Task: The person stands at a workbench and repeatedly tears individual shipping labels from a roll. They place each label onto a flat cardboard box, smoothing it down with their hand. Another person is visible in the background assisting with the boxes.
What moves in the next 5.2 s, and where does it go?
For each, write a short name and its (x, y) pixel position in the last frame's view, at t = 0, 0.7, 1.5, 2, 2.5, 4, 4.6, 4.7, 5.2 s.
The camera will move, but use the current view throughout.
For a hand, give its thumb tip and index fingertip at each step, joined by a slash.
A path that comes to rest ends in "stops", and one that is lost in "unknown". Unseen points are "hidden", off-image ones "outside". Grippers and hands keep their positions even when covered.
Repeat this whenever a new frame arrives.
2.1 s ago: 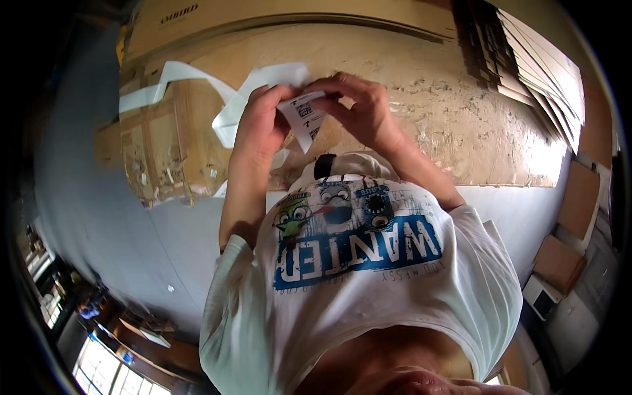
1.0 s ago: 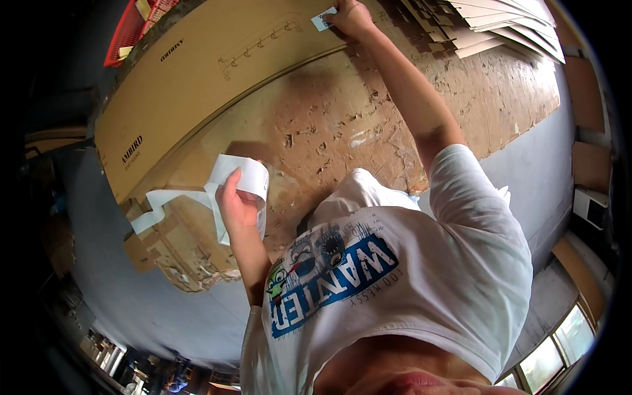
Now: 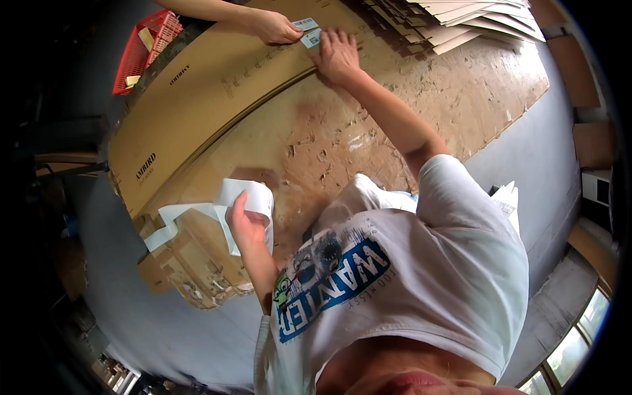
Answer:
white label backing strip: (244, 196) (239, 193) (269, 194) (254, 185) (264, 175) (237, 164) stops
white QR code label: hidden hidden hidden hidden hidden (278, 175) (325, 31) (323, 30) (316, 31)
flat AMBIRD cardboard box: (227, 94) (227, 94) (314, 32) outside outside outside stops
left hand: (244, 193)/(246, 185) (242, 194)/(241, 185) (259, 191)/(259, 186) (266, 184)/(265, 181) (274, 169)/(271, 166) (256, 168)/(254, 161) (248, 164)/(246, 162) stops
right hand: (313, 50)/(327, 29) (336, 36)/(360, 24) unknown

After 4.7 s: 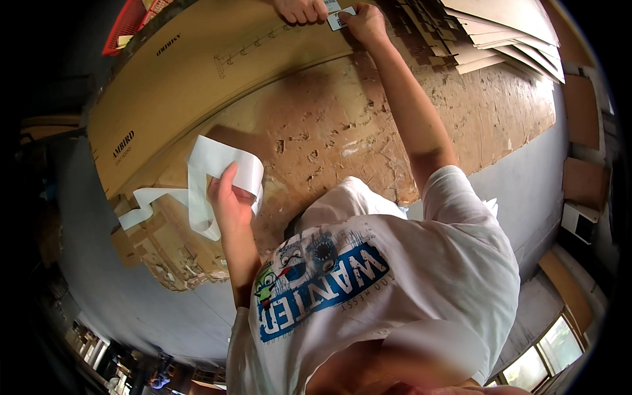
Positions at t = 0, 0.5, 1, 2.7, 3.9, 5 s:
white label backing strip: (223, 158) (221, 154) (211, 162) (211, 174) (222, 163) (210, 184)
white QR code label: hidden hidden hidden (324, 38) (327, 20) (325, 21)
left hand: (232, 164)/(230, 160) (233, 161)/(231, 156) (227, 169)/(226, 161) (222, 175)/(223, 169) (234, 164)/(230, 156) (222, 185)/(220, 175)
right hand: (345, 16)/(350, 18) (336, 16)/(341, 16) (338, 15)/(356, 10) (329, 39)/(335, 32) (343, 21)/(343, 22) (317, 29)/(342, 10)

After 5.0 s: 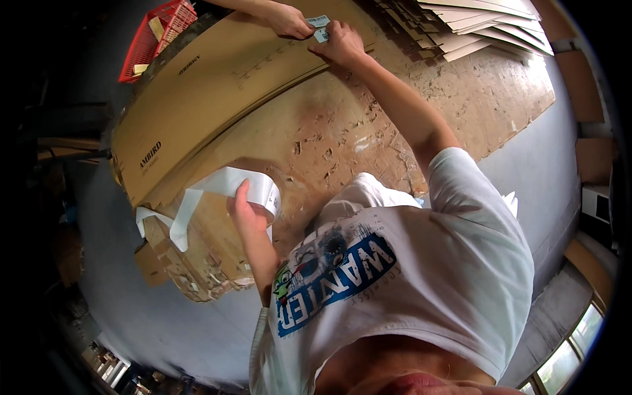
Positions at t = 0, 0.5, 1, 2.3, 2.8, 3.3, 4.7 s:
white label backing strip: (233, 182) (226, 190) (206, 201) (251, 143) (246, 125) (232, 163) (246, 146)
white QR code label: (323, 35) (325, 33) (315, 14) hidden hidden hidden hidden
white QR code label: hidden hidden hidden hidden hidden (270, 187) (333, 42)
flat AMBIRD cardboard box: (235, 84) (235, 84) (230, 71) outside outside stops
left hand: (244, 181)/(242, 174) (239, 191)/(240, 187) (202, 199)/(206, 185) (261, 145)/(258, 141) (260, 130)/(261, 125) (242, 161)/(249, 156) (256, 142)/(259, 140)
right hand: (317, 42)/(335, 23) (352, 43)/(375, 31) outside/(363, 4) outside (339, 47)/(332, 30) (280, 176)/(261, 161) (336, 35)/(342, 33)

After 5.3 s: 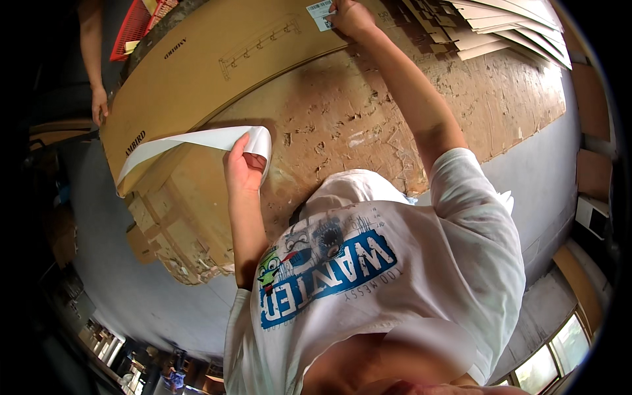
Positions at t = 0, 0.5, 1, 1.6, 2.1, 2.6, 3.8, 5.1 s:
white label backing strip: (232, 138) (220, 157) (218, 194) (232, 171) (227, 162) (233, 155) (230, 172) (219, 162)
white QR code label: hidden hidden (256, 222) (270, 133) (327, 21) stops
flat AMBIRD cardboard box: (222, 67) (218, 70) (217, 121) (217, 121) hidden hidden hidden hidden
left hand: (244, 135)/(249, 131) (230, 157)/(234, 149) (233, 199)/(240, 185) (240, 170)/(245, 162) (238, 161)/(239, 155) (244, 153)/(244, 148) (240, 171)/(243, 165) (232, 159)/(234, 156)
right hand: (333, 16)/(336, 13) (295, 79)/(287, 65) (265, 209)/(244, 194) (289, 118)/(286, 114) (326, 16)/(336, 14) (332, 20)/(338, 19) (359, 27)/(377, 24) (373, 15)/(378, 15)

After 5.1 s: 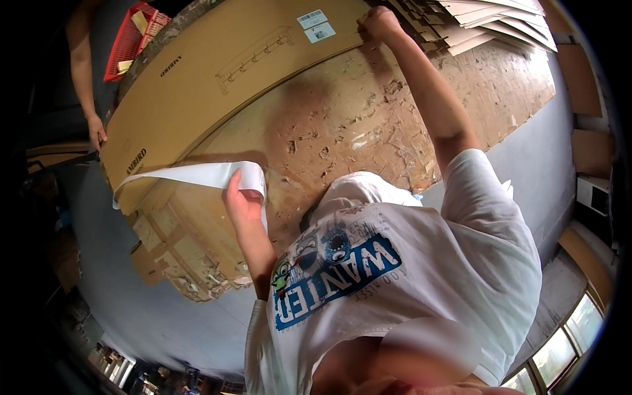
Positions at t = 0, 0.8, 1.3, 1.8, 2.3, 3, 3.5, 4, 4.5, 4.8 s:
white label backing strip: (225, 175) (222, 181) (217, 189) (233, 173) (229, 178) (238, 159) (229, 178) (231, 177) (223, 185) (156, 301)
white QR code label: (319, 34) (292, 45) (294, 13) hidden hidden hidden hidden hidden hidden hidden
white QR code label: hidden hidden hidden hidden (263, 200) (274, 176) (331, 31) (311, 37) (303, 39) (309, 38)
flat AMBIRD cardboard box: (222, 84) (192, 88) (179, 63) outside stops
left hand: (238, 171)/(239, 167) (234, 177)/(236, 172) (231, 186)/(232, 180) (247, 169)/(247, 164) (219, 173)/(226, 163) (253, 157)/(260, 150) (220, 172)/(225, 156) (225, 173)/(230, 160) (217, 181)/(219, 165) (146, 312)/(137, 301)
right hand: (362, 20)/(367, 19) (341, 56)/(348, 57) (359, 11)/(353, 22) outside (282, 195)/(257, 155) (288, 164)/(274, 160) (332, 25)/(339, 29) (315, 23)/(319, 31) (307, 36)/(316, 29) (321, 29)/(329, 21)

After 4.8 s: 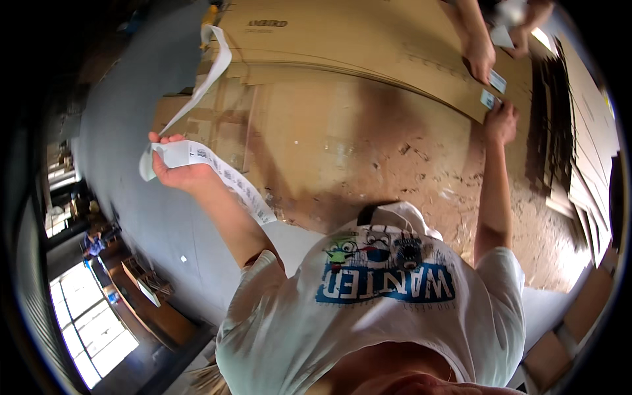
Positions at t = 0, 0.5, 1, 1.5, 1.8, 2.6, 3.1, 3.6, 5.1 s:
white label backing strip: (176, 153) (171, 55) (201, 90) (192, 83) (179, 88) (479, 116) (441, 155) (387, 160) (350, 111)
white QR code label: hidden hidden hidden hidden hidden hidden hidden (398, 201) (492, 95)
flat AMBIRD cardboard box: (375, 44) (375, 44) (389, 51) (376, 40) (376, 46) (577, 134) (603, 185) stops
left hand: (156, 154)/(156, 136) (191, 41)/(183, 42) (204, 39)/(204, 42) (191, 34)/(190, 38) (170, 34)/(169, 39) (495, 133)/(489, 120) (462, 112)/(458, 119) (390, 171)/(395, 160) (346, 97)/(344, 96)
right hand: (496, 100)/(504, 101) (508, 132)/(515, 132) (450, 138)/(445, 139) (449, 96)/(426, 99) (425, 90)/(405, 94) (585, 165)/(582, 160) (465, 197)/(473, 149) (418, 206)/(419, 186) (494, 92)/(504, 98)

